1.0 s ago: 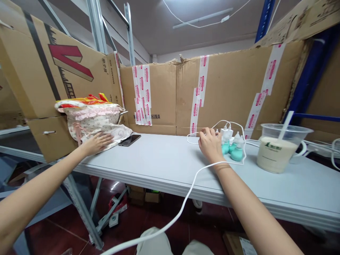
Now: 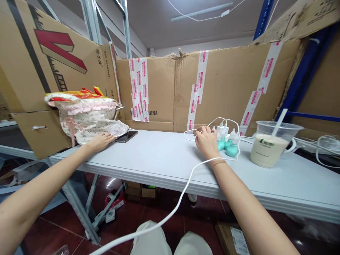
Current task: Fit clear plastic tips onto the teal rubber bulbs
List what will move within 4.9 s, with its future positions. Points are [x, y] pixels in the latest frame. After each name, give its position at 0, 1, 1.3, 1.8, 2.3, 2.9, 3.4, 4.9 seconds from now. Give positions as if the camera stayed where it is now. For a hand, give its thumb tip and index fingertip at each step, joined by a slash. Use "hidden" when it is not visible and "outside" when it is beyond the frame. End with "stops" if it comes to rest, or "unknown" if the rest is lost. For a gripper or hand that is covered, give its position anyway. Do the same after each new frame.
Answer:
teal rubber bulb: hidden hidden hidden hidden [195, 134] [174, 137] [160, 140] [166, 138]
clear plastic tip: hidden hidden hidden hidden hidden [166, 136] [160, 130] [169, 136]
left hand: [110, 141]/[116, 137] [119, 131]/[121, 129] [115, 134]/[122, 126] [144, 127]/[149, 122] [168, 136]/[168, 125] [171, 139]/[171, 143] [167, 130]/[165, 131] [172, 139]/[169, 142]
right hand: [197, 136]/[196, 136] [197, 137]/[195, 137] [197, 136]/[195, 137] [211, 127]/[214, 125] [195, 130]/[195, 127] [166, 134]/[166, 133] [182, 143]/[181, 141] [171, 135]/[170, 136]

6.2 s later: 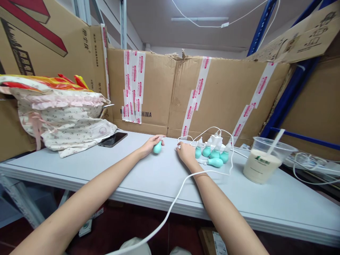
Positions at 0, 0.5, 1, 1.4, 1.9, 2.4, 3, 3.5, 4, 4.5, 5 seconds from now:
teal rubber bulb: [157, 148] [158, 151] [156, 153] [156, 153] [153, 154] [153, 155] stops
clear plastic tip: [161, 139] [164, 143] [163, 145] [162, 145] [161, 148] [161, 148] [161, 149] [161, 149] [161, 152] hidden hidden
left hand: [162, 138]/[165, 137] [163, 144]/[165, 143] [164, 146]/[164, 146] [163, 146]/[163, 146] [162, 148]/[162, 149] [163, 147]/[163, 150] [163, 147]/[162, 149] [163, 150]/[162, 151] [162, 152]/[161, 152] stops
right hand: [178, 148]/[179, 146] [166, 142]/[166, 141] [165, 145]/[165, 145] [166, 145]/[165, 144] [165, 147]/[164, 147] [165, 148]/[164, 148] [165, 148]/[163, 149] [165, 149]/[164, 150] [165, 152]/[164, 152] stops

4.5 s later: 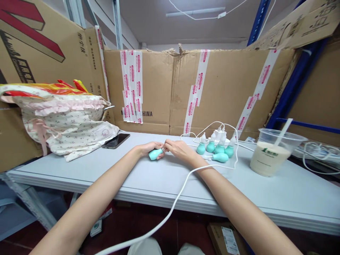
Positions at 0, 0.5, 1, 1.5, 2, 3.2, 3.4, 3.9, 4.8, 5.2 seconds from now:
teal rubber bulb: [155, 154] [154, 155] [154, 154] [158, 150] [162, 148] [164, 147] [165, 146] [167, 145] [167, 145] [161, 143]
clear plastic tip: hidden hidden hidden [165, 142] [166, 138] [165, 137] [166, 136] [167, 136] [167, 135] [162, 134]
left hand: [165, 149]/[164, 151] [165, 150]/[163, 151] [164, 150]/[165, 151] [166, 141]/[166, 142] [167, 136]/[166, 138] [165, 135]/[165, 136] [166, 134]/[165, 134] [168, 136]/[166, 135] [167, 134]/[166, 133] [164, 133]/[163, 134]
right hand: [168, 149]/[167, 148] [168, 150]/[167, 150] [168, 148]/[166, 149] [168, 143]/[168, 144] [169, 141]/[166, 144] [169, 139]/[168, 140] [170, 136]/[170, 137] [171, 136]/[171, 137] [173, 132]/[174, 135] [172, 146]/[173, 146]

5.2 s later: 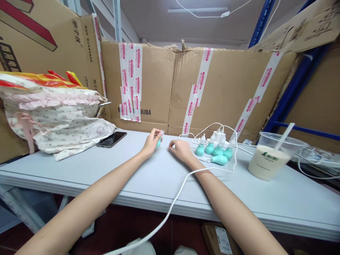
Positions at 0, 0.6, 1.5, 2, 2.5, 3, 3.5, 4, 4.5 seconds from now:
teal rubber bulb: [200, 150] [200, 150] [200, 150] [200, 150] [200, 150] [200, 150] [200, 151] [200, 152] [160, 153]
clear plastic tip: [161, 134] [168, 142] [172, 148] [165, 149] [163, 148] [163, 148] [163, 148] [163, 148] hidden
left hand: [163, 133]/[161, 134] [169, 146]/[166, 135] [159, 136]/[159, 137] [160, 143]/[159, 141] [156, 135]/[155, 133] [152, 132]/[153, 132] [155, 134]/[155, 133] [158, 136]/[159, 133] [176, 146]/[175, 147]
right hand: [171, 147]/[171, 147] [167, 142]/[164, 139] [173, 148]/[170, 146] [168, 149]/[162, 143] [185, 137]/[175, 130] [188, 139]/[178, 133] [184, 137]/[180, 136] [199, 137]/[198, 136] [169, 140]/[167, 140]

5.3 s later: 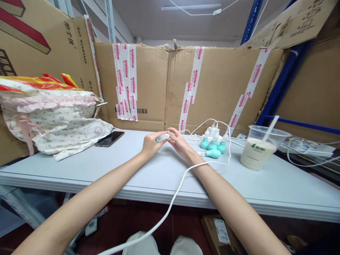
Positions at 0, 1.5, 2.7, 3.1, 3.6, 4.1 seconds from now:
left hand: [169, 138]/[168, 133] [165, 137]/[162, 134] [165, 139]/[161, 137] [166, 141]/[162, 139] stops
right hand: [167, 132]/[168, 130] [164, 136]/[164, 134] [163, 138]/[163, 137] [165, 139]/[166, 138] [168, 135]/[168, 135] [169, 144]/[169, 144]

